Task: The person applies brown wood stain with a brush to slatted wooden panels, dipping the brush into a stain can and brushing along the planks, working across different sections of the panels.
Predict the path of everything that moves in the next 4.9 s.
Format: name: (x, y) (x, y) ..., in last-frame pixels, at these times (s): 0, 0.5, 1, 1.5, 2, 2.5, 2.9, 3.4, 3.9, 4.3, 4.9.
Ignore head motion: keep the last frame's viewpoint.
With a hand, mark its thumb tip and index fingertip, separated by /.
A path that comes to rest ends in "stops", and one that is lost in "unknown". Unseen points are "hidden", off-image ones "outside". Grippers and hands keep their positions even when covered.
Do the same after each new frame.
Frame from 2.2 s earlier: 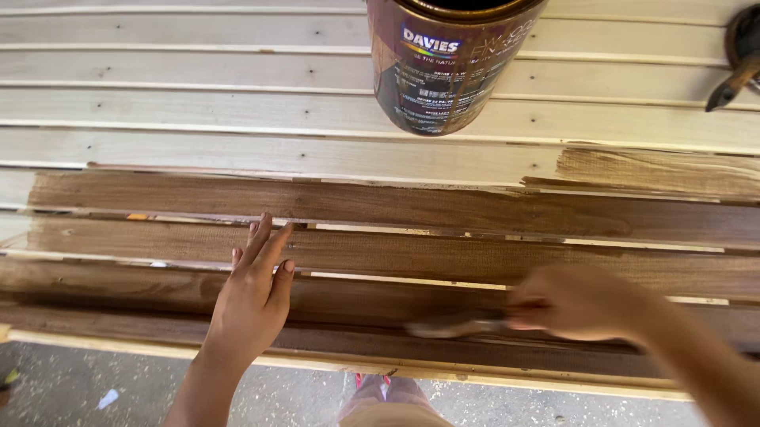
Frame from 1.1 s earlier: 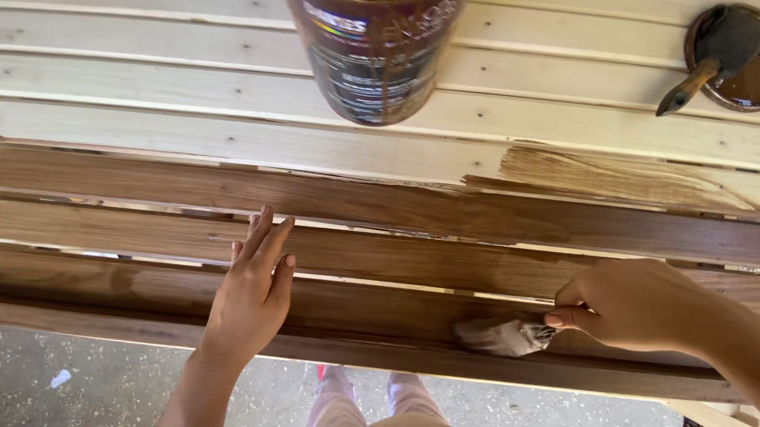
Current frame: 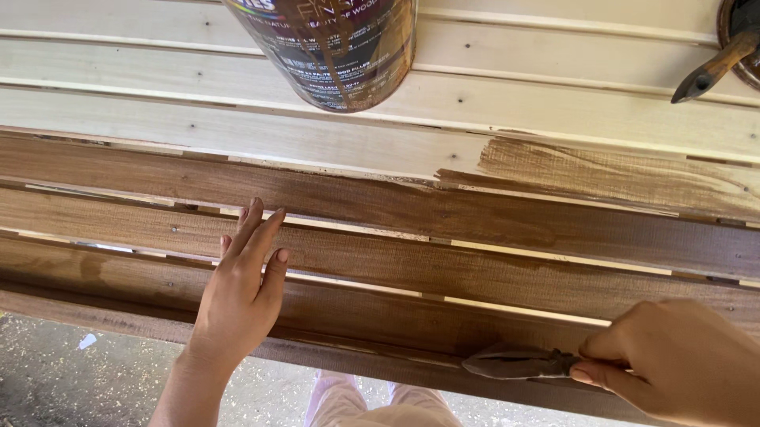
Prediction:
yellow-handled paintbrush: (549, 364) (489, 355) (513, 358) (287, 317) (531, 293) (292, 300) (255, 288) (713, 366) (328, 302) (577, 314) (421, 245)
left hand: (282, 249)/(278, 212) (273, 265)/(270, 226) (279, 257)/(276, 219) (183, 248)/(177, 206) (220, 245)/(212, 204) (185, 258)/(177, 220) (166, 252)/(157, 207) (322, 243)/(320, 207) (275, 232)/(271, 190) (365, 234)/(362, 187) (190, 219)/(177, 170)
right hand: (580, 375)/(623, 388) (511, 369)/(549, 383) (543, 374)/(574, 383) (309, 327)/(339, 329) (568, 314)/(560, 291) (332, 314)/(325, 297) (303, 292)/(294, 287) (699, 365)/(704, 364) (350, 314)/(367, 307) (605, 338)/(605, 333) (439, 257)/(457, 249)

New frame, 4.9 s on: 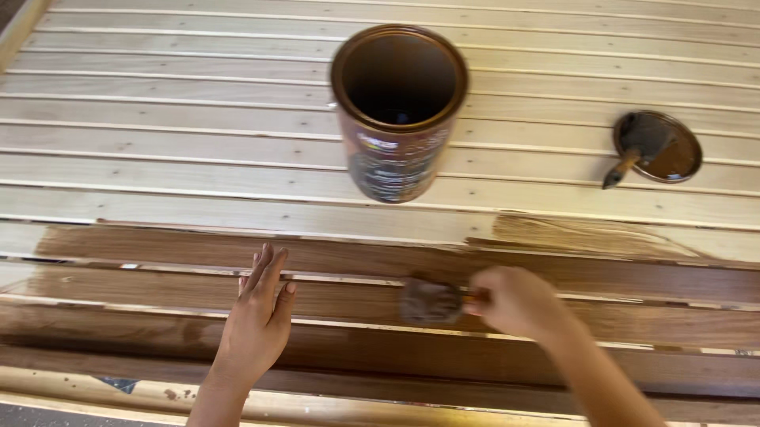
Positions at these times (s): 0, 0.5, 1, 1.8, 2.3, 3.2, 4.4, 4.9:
yellow-handled paintbrush: (452, 301) (119, 272) (273, 279) (668, 277) (410, 72) (409, 64) (424, 34) (466, 74)
left hand: (290, 285)/(281, 251) (70, 309)/(56, 274) (156, 268)/(148, 235) (379, 209)/(334, 151) (350, 180)/(301, 122) (320, 189)/(278, 140) (293, 187)/(255, 141) (266, 209)/(230, 164)
right hand: (468, 308)/(480, 302) (134, 284)/(152, 276) (290, 291)/(300, 283) (687, 285)/(707, 295) (428, 67)/(445, 60) (440, 78)/(444, 63) (476, 70)/(466, 49) (488, 105)/(499, 103)

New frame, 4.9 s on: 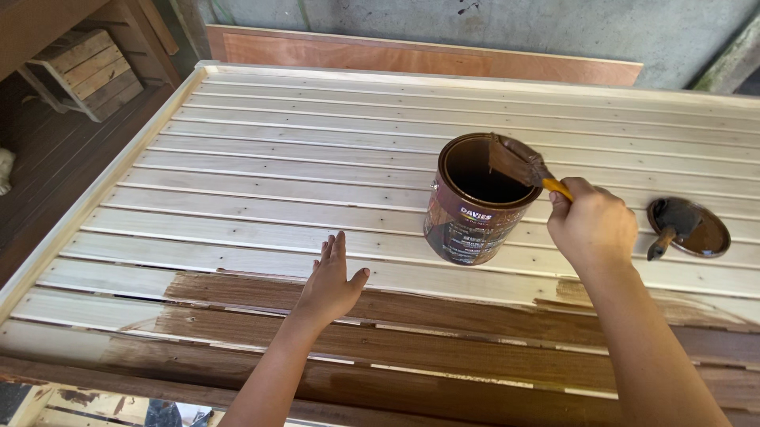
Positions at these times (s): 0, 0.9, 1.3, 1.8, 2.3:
yellow-handled paintbrush: (536, 172) (548, 180) (326, 222) (94, 326) (91, 331)
left hand: (365, 270)/(336, 232) (346, 297)/(313, 261) (218, 324)/(186, 290) outside outside
right hand: (555, 195)/(563, 193) (558, 190)/(561, 196) (335, 251)/(343, 249) (108, 335)/(111, 314) (108, 341)/(108, 334)

